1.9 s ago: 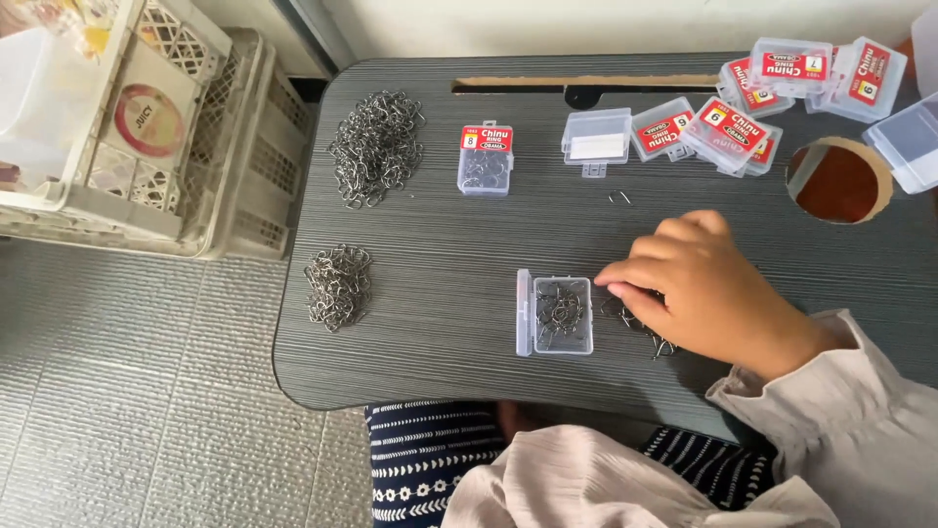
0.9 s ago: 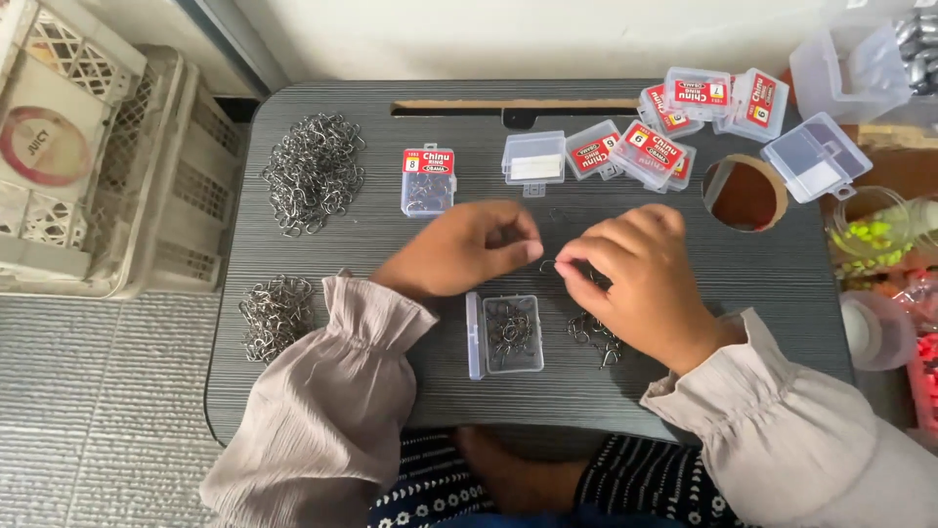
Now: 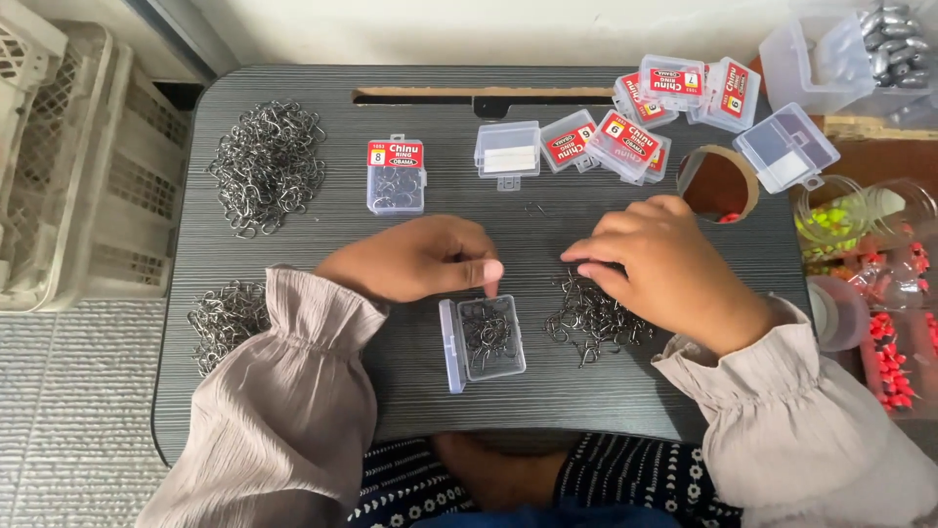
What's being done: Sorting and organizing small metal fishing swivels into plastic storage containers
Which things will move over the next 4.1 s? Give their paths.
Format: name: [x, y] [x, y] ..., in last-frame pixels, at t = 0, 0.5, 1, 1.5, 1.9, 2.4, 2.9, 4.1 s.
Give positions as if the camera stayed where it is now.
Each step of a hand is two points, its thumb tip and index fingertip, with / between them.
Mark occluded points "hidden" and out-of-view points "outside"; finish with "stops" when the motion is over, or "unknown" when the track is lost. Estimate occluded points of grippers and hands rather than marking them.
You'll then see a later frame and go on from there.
small metal fishing hook: hidden [548, 275] [523, 266] [516, 261] [512, 259] [507, 264] [527, 254] hidden
left hand: [497, 270]/[497, 294] [497, 249]/[505, 264] [503, 282]/[515, 262] [505, 282]/[510, 267] [505, 280]/[505, 272] [496, 269]/[498, 262] [495, 267]/[510, 253] [488, 270]/[490, 260]
right hand: [586, 273]/[579, 265] [569, 269]/[566, 260] [542, 262]/[533, 254] [531, 255]/[525, 248] [534, 246]/[533, 242] [527, 281]/[520, 269] [544, 256]/[540, 252] [494, 307]/[492, 292]

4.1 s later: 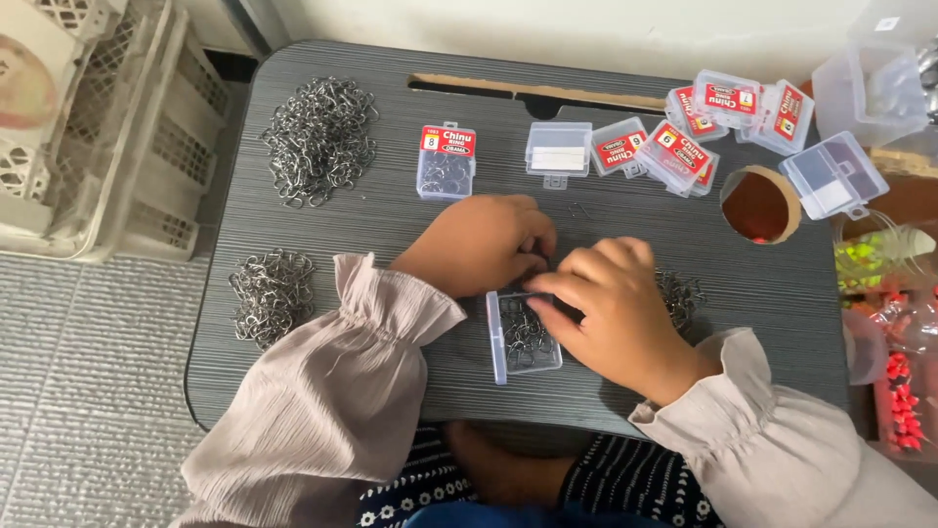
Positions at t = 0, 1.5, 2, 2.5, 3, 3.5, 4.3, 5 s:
small metal fishing hook: hidden hidden hidden [585, 292] [569, 284] [569, 261] [590, 227] [568, 254]
left hand: [531, 265]/[533, 256] [539, 256]/[534, 250] [538, 260]/[536, 253] [540, 260]/[541, 252] [545, 261]/[545, 251] [550, 274]/[549, 256] [557, 262]/[562, 249] [559, 259]/[561, 251]
right hand: [536, 303]/[536, 288] [588, 275]/[585, 271] [639, 264]/[633, 255] [600, 290]/[603, 281] [583, 290]/[579, 278] [586, 267]/[582, 257] [598, 245]/[597, 239] [578, 260]/[571, 241]

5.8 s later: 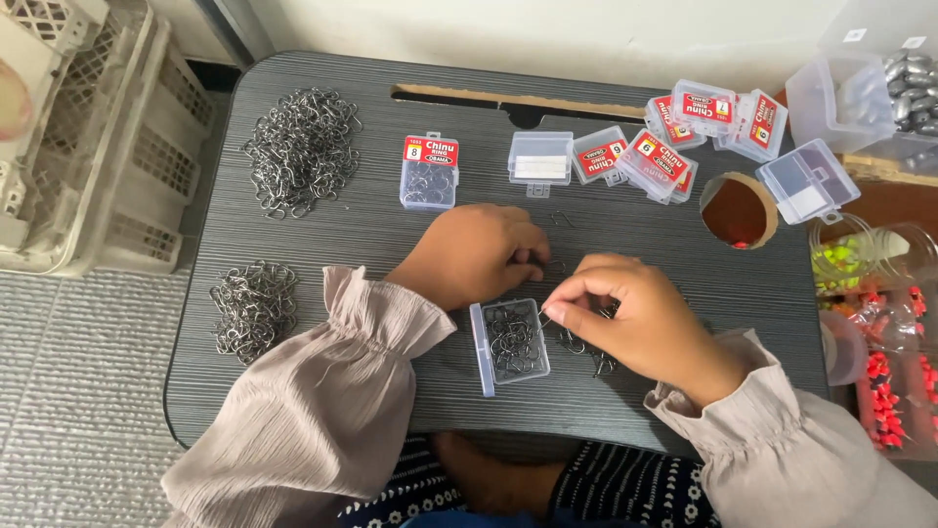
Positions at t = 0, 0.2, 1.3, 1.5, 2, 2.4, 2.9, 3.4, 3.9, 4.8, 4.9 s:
small metal fishing hook: hidden hidden [564, 272] [557, 296] hidden hidden hidden hidden hidden hidden hidden
small metal fishing hook: hidden hidden hidden hidden hidden [567, 336] [568, 280] [560, 255] [533, 325] hidden hidden
left hand: [528, 277]/[528, 263] [529, 275]/[527, 264] [542, 238]/[546, 226] [539, 239]/[546, 225] [540, 247]/[545, 228] [539, 247]/[544, 228] [545, 253]/[548, 239] [539, 262]/[541, 257] [533, 315]/[533, 319] [530, 234]/[532, 276] [531, 235]/[532, 276]
right hand: [556, 316]/[554, 311] [543, 325]/[537, 320] [566, 284]/[564, 266] [551, 305]/[551, 289] [584, 305]/[582, 299] [574, 325]/[577, 328] [583, 277]/[580, 267] [578, 256]/[577, 242] [596, 255]/[595, 241] [588, 280]/[589, 268] [583, 286]/[583, 276]

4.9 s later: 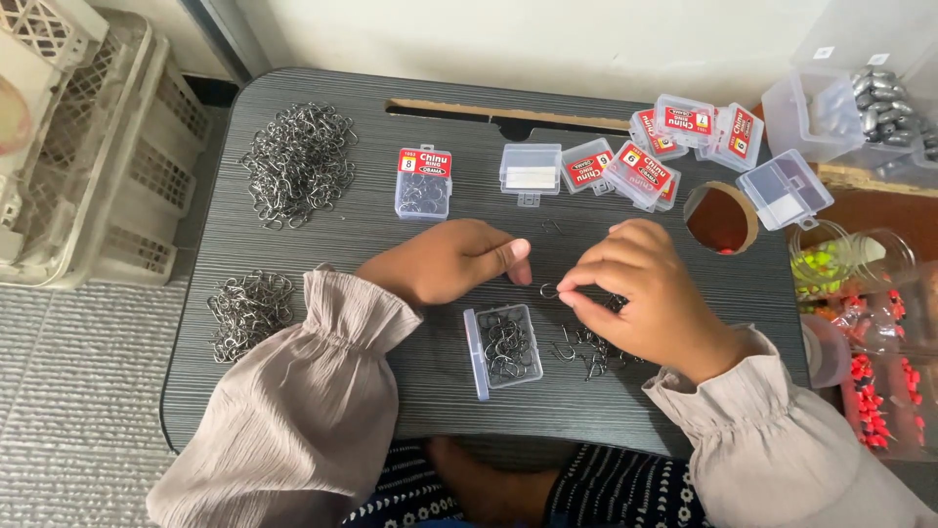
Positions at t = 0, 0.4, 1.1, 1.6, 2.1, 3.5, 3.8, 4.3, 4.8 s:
small metal fishing hook: hidden hidden hidden hidden [560, 276] [538, 272] [536, 274] [539, 310] hidden
left hand: [517, 245]/[519, 285] [521, 243]/[521, 285] [526, 239]/[529, 281] [521, 240]/[525, 280] [528, 278]/[539, 267] [526, 280]/[530, 283] [524, 283]/[529, 286] [520, 272]/[529, 269] [517, 275]/[529, 275]
right hand: [568, 294]/[568, 285] [597, 279]/[592, 269] [602, 275]/[608, 273] [591, 279]/[591, 274] [568, 265]/[559, 268] [551, 278]/[549, 259] [550, 278]/[545, 267] [556, 307]/[552, 303] [645, 306]/[632, 294]

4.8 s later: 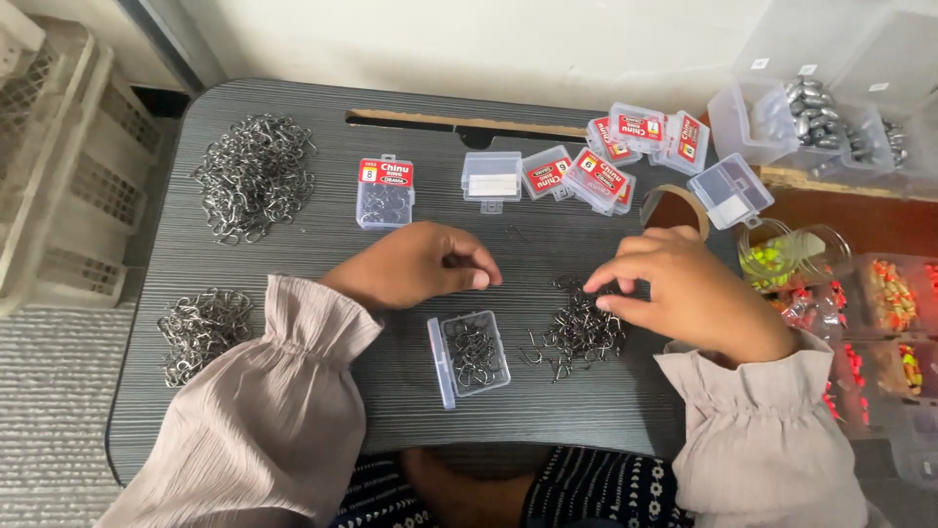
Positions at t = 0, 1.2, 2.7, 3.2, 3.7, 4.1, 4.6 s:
small metal fishing hook: hidden hidden hidden [544, 273] [535, 281] [487, 326] hidden
left hand: [481, 284]/[494, 283] [491, 289]/[499, 281] [444, 252]/[449, 250] [447, 253]/[452, 253] [455, 258]/[453, 259] [448, 250]/[448, 252] [449, 253]/[450, 254]
right hand: [605, 308]/[593, 297] [547, 301]/[541, 290] [576, 271]/[572, 260] [558, 278]/[554, 269] [548, 289]/[537, 283] [505, 335]/[496, 321] [492, 252]/[495, 239]

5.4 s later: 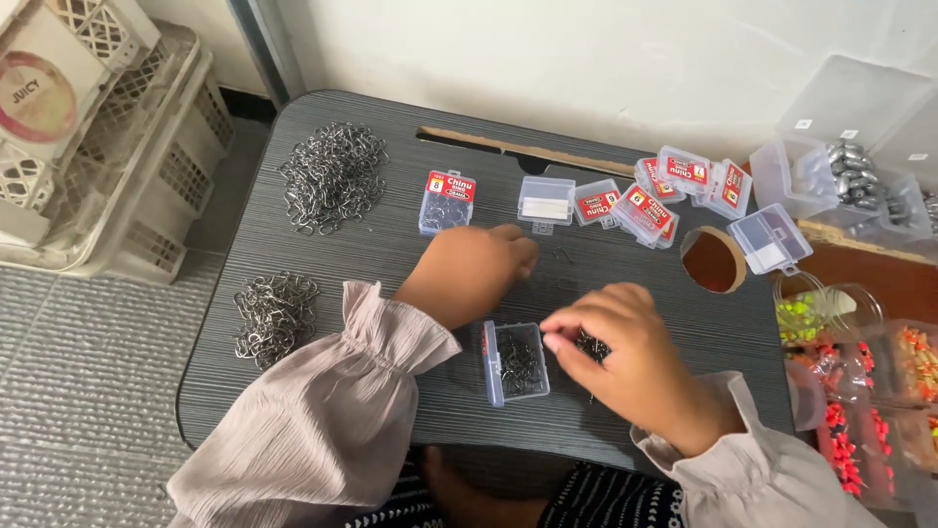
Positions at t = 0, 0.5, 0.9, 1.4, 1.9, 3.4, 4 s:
small metal fishing hook: hidden [550, 285] [551, 323] hidden hidden hidden hidden
left hand: [515, 269]/[514, 267] [543, 279]/[539, 265] [507, 267]/[521, 261] stops
right hand: [553, 339]/[549, 325] [552, 300]/[560, 282] [553, 336]/[554, 318] [604, 290]/[600, 277] [576, 303]/[576, 296] [599, 339]/[601, 333] [608, 310]/[602, 298]

